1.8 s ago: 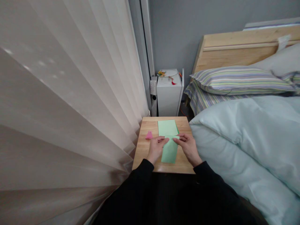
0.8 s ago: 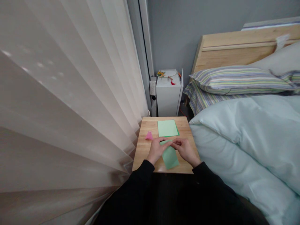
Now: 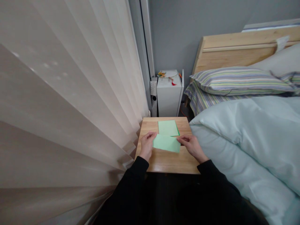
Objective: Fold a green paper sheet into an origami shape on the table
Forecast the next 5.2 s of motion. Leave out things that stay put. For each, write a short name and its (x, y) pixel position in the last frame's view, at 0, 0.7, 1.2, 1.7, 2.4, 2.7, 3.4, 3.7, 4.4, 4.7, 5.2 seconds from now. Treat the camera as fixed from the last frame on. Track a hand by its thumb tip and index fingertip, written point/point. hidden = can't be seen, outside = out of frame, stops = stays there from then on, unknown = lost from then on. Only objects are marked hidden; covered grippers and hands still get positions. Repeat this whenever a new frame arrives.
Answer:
folded light green paper sheet: (167, 143) (168, 143) (168, 141) (168, 145) (172, 140) (171, 140) (172, 141) (172, 141) (172, 141) (173, 144) (173, 149)
left hand: (158, 133)/(157, 135) (169, 138)/(167, 142) (168, 137)/(168, 138) (170, 140)/(166, 137) (166, 136)/(172, 137) (169, 137)/(171, 139) (166, 136)/(168, 137) (166, 137)/(163, 138) (168, 139)/(165, 140) (168, 141)/(166, 141) (164, 154)/(168, 148)
right hand: (177, 138)/(177, 141) (180, 132)/(177, 134) (175, 135)/(175, 137) (169, 140)/(171, 142) (175, 136)/(181, 130) (176, 135)/(177, 138) (178, 134)/(178, 137) (178, 134)/(178, 137) (177, 134)/(177, 137) (177, 137)/(179, 137) (170, 152)/(172, 146)

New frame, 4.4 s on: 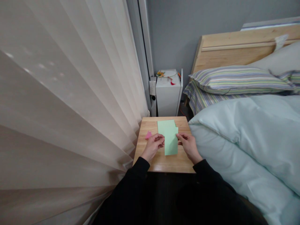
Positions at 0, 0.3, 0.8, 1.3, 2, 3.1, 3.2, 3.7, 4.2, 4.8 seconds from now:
folded light green paper sheet: (171, 141) (172, 144) (173, 149) (171, 149) (170, 149) (169, 149) stops
left hand: (167, 139)/(164, 139) (167, 141)/(165, 141) (164, 153)/(168, 148) (165, 154)/(172, 150) (165, 150)/(166, 145) (168, 146)/(167, 149) (167, 146)/(166, 148) stops
right hand: (176, 134)/(176, 136) (176, 137)/(178, 136) (169, 151)/(171, 146) (169, 152)/(170, 148) (169, 153)/(169, 150) (166, 149)/(168, 148) stops

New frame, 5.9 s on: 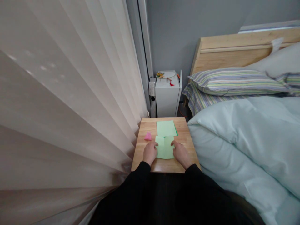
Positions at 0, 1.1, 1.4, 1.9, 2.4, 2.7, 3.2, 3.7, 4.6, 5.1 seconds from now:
left hand: (154, 148)/(159, 146) (164, 163)/(167, 149) (164, 162)/(167, 149) (167, 165)/(167, 150) (162, 153)/(162, 156) (162, 153)/(162, 156) (163, 153)/(166, 148) (171, 159)/(167, 150) (161, 155)/(166, 145) (166, 153)/(163, 142)
right hand: (176, 149)/(172, 145) (167, 162)/(164, 152) (168, 161)/(164, 151) (169, 160)/(165, 152) (171, 151)/(171, 152) (171, 153)/(172, 154) (169, 149)/(169, 149) (172, 149)/(172, 149) (171, 154)/(170, 152) (172, 152)/(170, 154)

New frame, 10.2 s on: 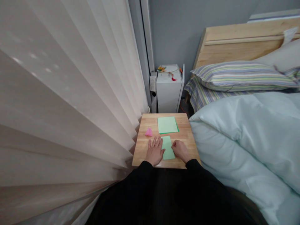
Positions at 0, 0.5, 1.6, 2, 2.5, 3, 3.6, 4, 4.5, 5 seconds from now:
left hand: (164, 149)/(163, 139) (168, 155)/(163, 139) (162, 149)/(163, 140) (161, 147)/(163, 139) (159, 142)/(159, 140) (160, 145)/(161, 140) (162, 145)/(159, 143) (167, 149)/(167, 144) (172, 155)/(168, 145) (166, 135)/(164, 135)
right hand: (174, 146)/(173, 147) (173, 152)/(173, 150) (164, 151)/(165, 149) (164, 157)/(165, 149) (165, 162)/(164, 150) (166, 156)/(164, 150) (176, 149)/(177, 148) (178, 146)/(179, 147) (174, 144)/(175, 146) (172, 140)/(173, 143)

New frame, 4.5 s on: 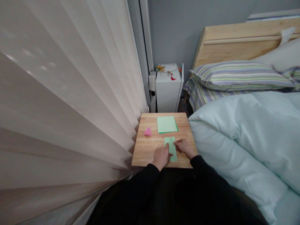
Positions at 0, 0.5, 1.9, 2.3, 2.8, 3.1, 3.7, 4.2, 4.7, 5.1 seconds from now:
folded light green paper sheet: (171, 149) (168, 145) (163, 152) (165, 150) (167, 147) stops
left hand: (171, 155)/(168, 144) (165, 135)/(164, 134) (158, 142)/(159, 142) (161, 151)/(161, 146) (161, 150)/(164, 141) (162, 150)/(164, 141) (163, 149)/(165, 141) (163, 148)/(165, 141) stops
right hand: (174, 143)/(175, 146) (171, 140)/(173, 143) (169, 156)/(167, 149) (170, 154)/(167, 146) (176, 153)/(170, 144) (175, 154)/(170, 143) (175, 153)/(169, 142) (174, 149)/(169, 142) (172, 152)/(164, 144) (177, 146)/(170, 141)

